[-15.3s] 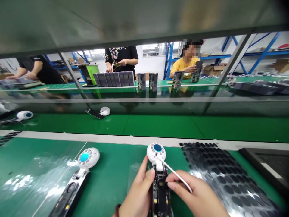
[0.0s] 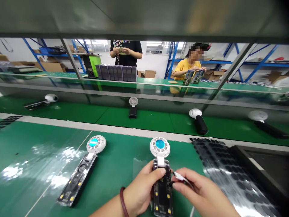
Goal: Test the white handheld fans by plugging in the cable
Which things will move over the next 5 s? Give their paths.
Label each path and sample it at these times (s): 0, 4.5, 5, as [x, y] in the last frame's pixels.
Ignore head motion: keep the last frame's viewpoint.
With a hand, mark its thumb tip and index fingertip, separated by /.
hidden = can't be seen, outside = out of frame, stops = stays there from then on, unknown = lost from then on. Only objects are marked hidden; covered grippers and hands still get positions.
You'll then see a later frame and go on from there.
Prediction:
white handheld fan: [162, 176] [183, 107] [180, 106]
white handheld fan: [133, 107] [133, 107] [181, 115]
left hand: [166, 169]/[167, 166] [188, 115]/[183, 112] [187, 113]/[182, 109]

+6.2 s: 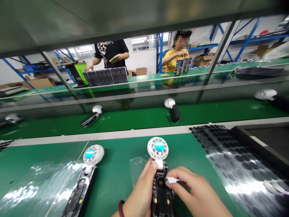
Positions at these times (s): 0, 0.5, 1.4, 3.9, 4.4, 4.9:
white charging cable: [174, 180] [170, 184] [193, 190] hidden hidden hidden
white handheld fan: [161, 176] [160, 177] [158, 176] [160, 102] [178, 104] [178, 104]
white handheld fan: [92, 116] [92, 116] [92, 116] [92, 116] [140, 104] [158, 178]
left hand: [156, 160]/[162, 163] [156, 160]/[164, 166] [163, 172]/[159, 159] [154, 103]/[153, 101] [144, 110]/[143, 110] [148, 169]/[162, 171]
right hand: [170, 180]/[166, 185] [170, 183]/[165, 191] [179, 166]/[176, 169] unknown

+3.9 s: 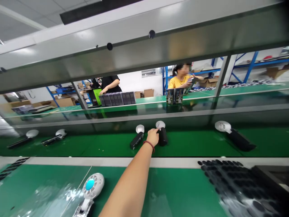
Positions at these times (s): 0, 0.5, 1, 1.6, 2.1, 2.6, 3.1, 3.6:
white handheld fan: [162, 133] [177, 141] stops
white handheld fan: [138, 137] [143, 136] outside outside outside outside outside outside
left hand: [159, 129]/[158, 127] [149, 136]/[148, 136] [149, 216]/outside outside/[160, 212] outside/[159, 212] outside/[159, 213] outside outside

